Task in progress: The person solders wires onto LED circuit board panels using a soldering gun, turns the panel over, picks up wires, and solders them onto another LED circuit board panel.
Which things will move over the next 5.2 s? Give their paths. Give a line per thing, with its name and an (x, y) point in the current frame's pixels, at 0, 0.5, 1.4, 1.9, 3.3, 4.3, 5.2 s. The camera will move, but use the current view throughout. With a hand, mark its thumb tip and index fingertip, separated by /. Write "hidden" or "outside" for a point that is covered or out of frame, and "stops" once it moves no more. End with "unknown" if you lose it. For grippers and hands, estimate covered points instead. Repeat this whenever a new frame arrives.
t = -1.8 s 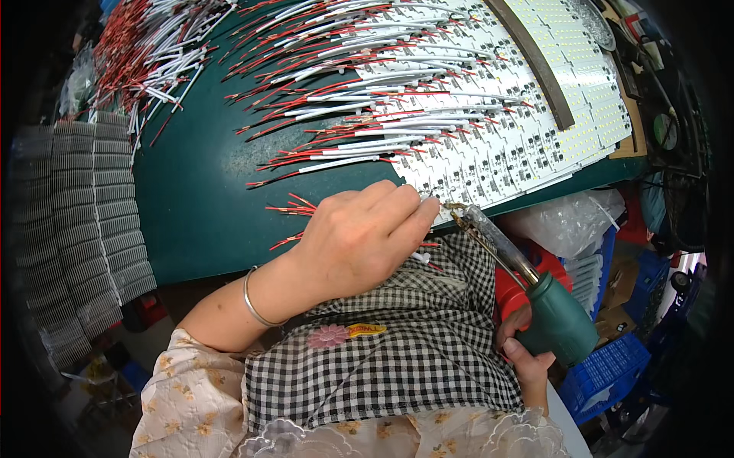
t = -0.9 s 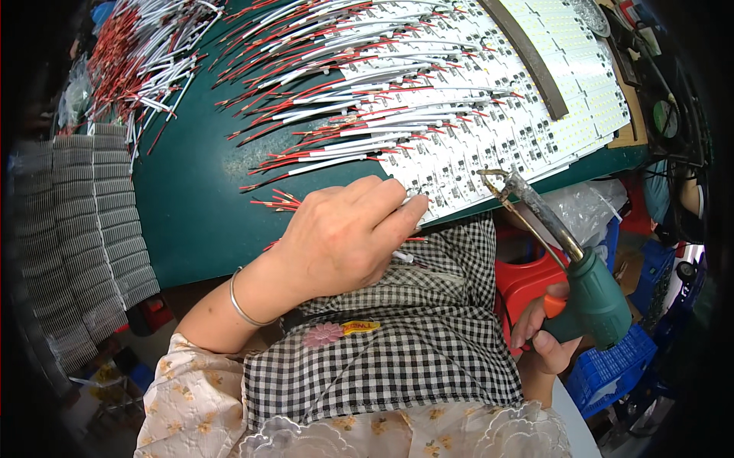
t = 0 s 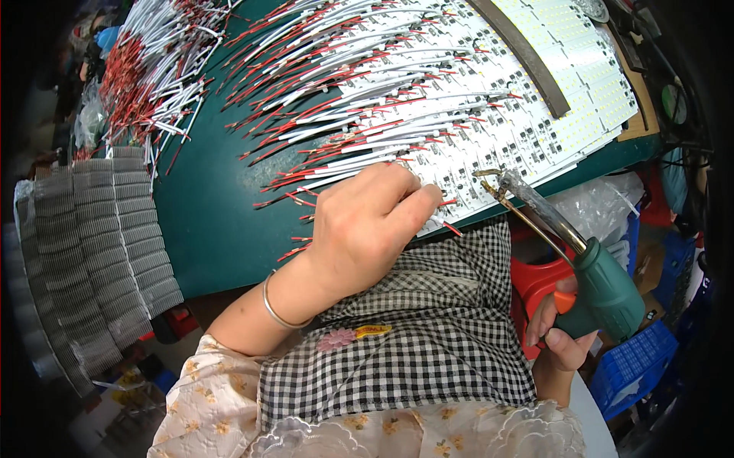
green soldering gun: (598, 271) (589, 275) (572, 274) (582, 277) (577, 296) (579, 295) (600, 283)
left hand: (416, 206)/(428, 194) (405, 206)/(435, 191) (403, 207)/(443, 186) (404, 209)/(443, 188) (406, 212)/(442, 201) stops
right hand: (549, 334)/(559, 277) (540, 337)/(552, 276) (523, 329)/(539, 280) (534, 340)/(546, 287) (530, 347)/(541, 300) (527, 346)/(541, 297) (546, 338)/(558, 286)

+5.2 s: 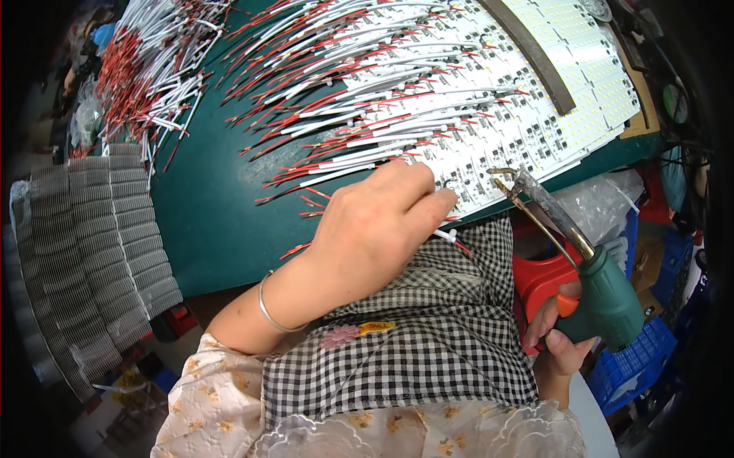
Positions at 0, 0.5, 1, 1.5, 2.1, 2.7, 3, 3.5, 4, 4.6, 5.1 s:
green soldering gun: (603, 279) (612, 271) (599, 273) (584, 274) (584, 279) (593, 293) (577, 291) (575, 297) (613, 275) (611, 278) (603, 274)
small bunch of red and white wires: (377, 223) (377, 208) (387, 217) (390, 222) (388, 223) (392, 211) (395, 212) (398, 218) (389, 218) (387, 203) (390, 204)
left hand: (417, 213)/(448, 197) (405, 189)/(449, 162) (427, 194)/(449, 179) (434, 198)/(453, 179) (436, 202)/(454, 180) (419, 193)/(463, 185) (432, 202)/(452, 190) (440, 210)/(454, 193) (431, 201)/(470, 183) (434, 181)/(466, 162) (437, 186)/(465, 171)
right hand: (551, 334)/(562, 282) (563, 327)/(573, 273) (551, 331)/(564, 274) (537, 328)/(553, 278) (527, 327)/(546, 282) (542, 345)/(556, 292) (531, 339)/(546, 293) (524, 338)/(541, 302) (564, 330)/(575, 272) (561, 332)/(577, 276) (551, 335)/(566, 277)

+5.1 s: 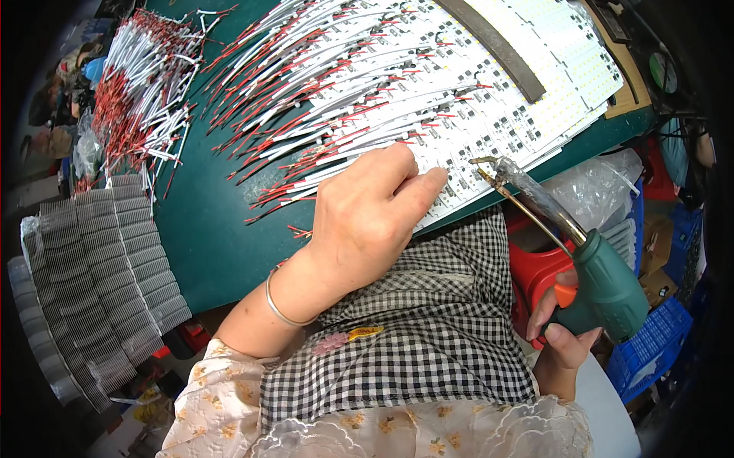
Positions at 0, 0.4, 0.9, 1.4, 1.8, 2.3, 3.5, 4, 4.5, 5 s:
green soldering gun: (599, 264) (587, 266) (578, 267) (598, 268) (585, 283) (573, 287) (667, 66) (652, 93) (633, 112) (637, 135)
bunch of red and white wires: hidden hidden hidden hidden hidden hidden (164, 130) (140, 124) (146, 156) (133, 171)
left hand: (409, 192)/(434, 174) (413, 198)/(440, 179) (419, 199)/(438, 177) (417, 198)/(435, 179) (412, 191)/(448, 182) (416, 197)/(444, 187) (192, 140)/(181, 124) (147, 116)/(141, 114) (127, 138)/(131, 138) (116, 157)/(109, 158)
right hand: (545, 332)/(559, 270) (535, 330)/(550, 273) (526, 321)/(543, 287) (550, 328)/(559, 274) (538, 335)/(550, 289) (525, 331)/(540, 300) unknown

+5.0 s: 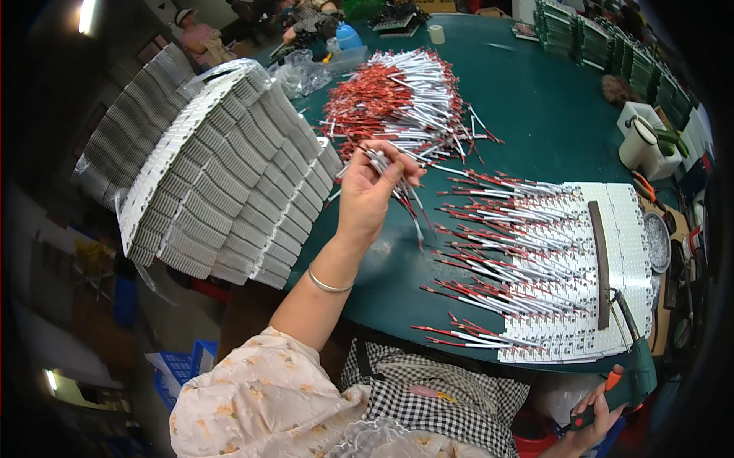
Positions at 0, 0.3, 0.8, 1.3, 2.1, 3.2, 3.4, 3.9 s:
green soldering gun: (638, 364) (633, 372) (607, 412) (586, 430) (583, 428) (577, 422) (577, 421) (585, 426)
bunch of red and white wires: (398, 183) (414, 200) (495, 275) (519, 334) (513, 338) stops
left hand: (399, 161)/(392, 154) (429, 183)/(426, 173) (490, 274)/(515, 271) (528, 345)/(554, 341) (526, 347)/(547, 338) stops
right hand: (605, 393)/(622, 366) (599, 403)/(616, 375) (564, 443)/(588, 413) outside/(567, 429) (536, 453)/(562, 428) (541, 442)/(559, 424) (534, 446)/(559, 422) (543, 447)/(564, 425)

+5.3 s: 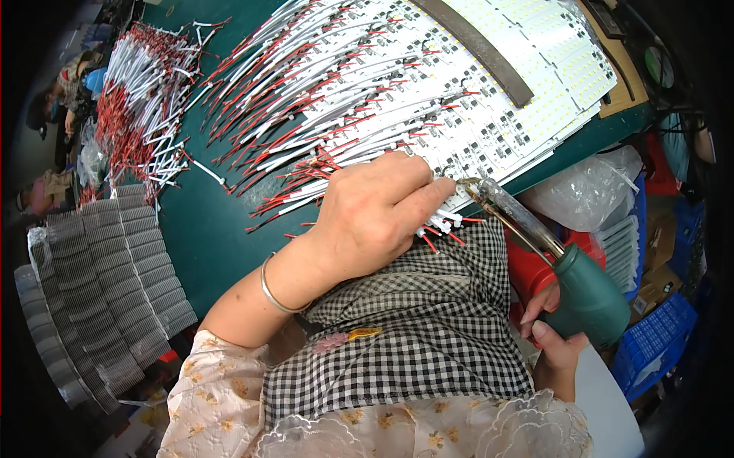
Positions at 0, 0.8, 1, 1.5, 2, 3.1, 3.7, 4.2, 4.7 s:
green soldering gun: (578, 277) (616, 261) (621, 259) (618, 256) (613, 256) (593, 252) (611, 267) (586, 278) (629, 262)
bunch of red and white wires: (387, 200) (384, 206) (390, 186) (376, 183) (376, 192) (374, 190) (376, 189) (378, 197) (379, 197)
left hand: (419, 208)/(446, 183) (415, 204)/(447, 181) (410, 178)/(435, 151) (405, 176)/(460, 139) (405, 183)/(455, 160) (423, 186)/(451, 168) (410, 185)/(461, 164) (417, 198)/(464, 170) (424, 197)/(461, 172)
right hand: (532, 330)/(547, 293) (572, 322)/(582, 262) (575, 322)/(585, 259) (575, 321)/(583, 258) (569, 322)/(576, 260) (552, 307)/(566, 274) (566, 324)/(579, 268) (540, 324)/(559, 277) (581, 318)/(600, 260)

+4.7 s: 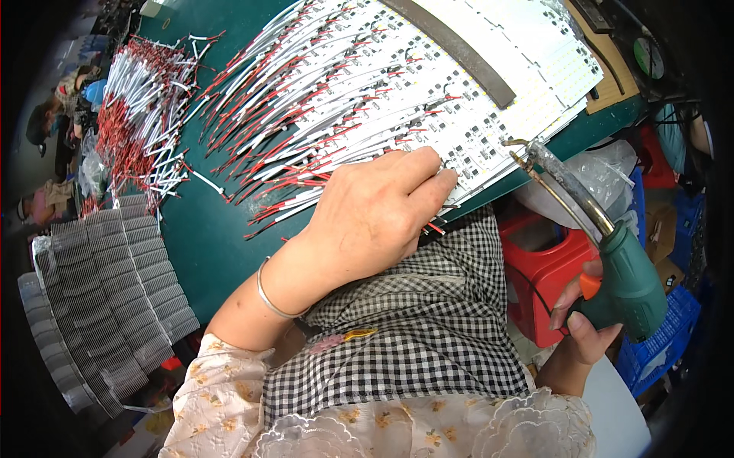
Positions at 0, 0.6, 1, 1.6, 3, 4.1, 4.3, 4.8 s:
green soldering gun: (623, 259) (627, 246) (613, 244) (609, 240) (621, 253) (631, 252) (633, 244) (629, 243)
bunch of red and white wires: (372, 203) (375, 174) (382, 176) (387, 182) (390, 178) (396, 188) (398, 173) (395, 163)
left hand: (415, 201)/(450, 177) (429, 161)/(439, 148) (413, 162)/(450, 144) (438, 174)/(455, 151) (439, 171)/(457, 149) (447, 184)/(462, 162) (446, 168)/(466, 143) (432, 143)/(477, 117)
right hand: (575, 315)/(594, 258) (582, 306)/(601, 244) (568, 309)/(585, 250) (560, 309)/(579, 248) (577, 310)/(589, 253) (582, 309)/(595, 253) (588, 306)/(598, 244) (583, 307)/(592, 246)

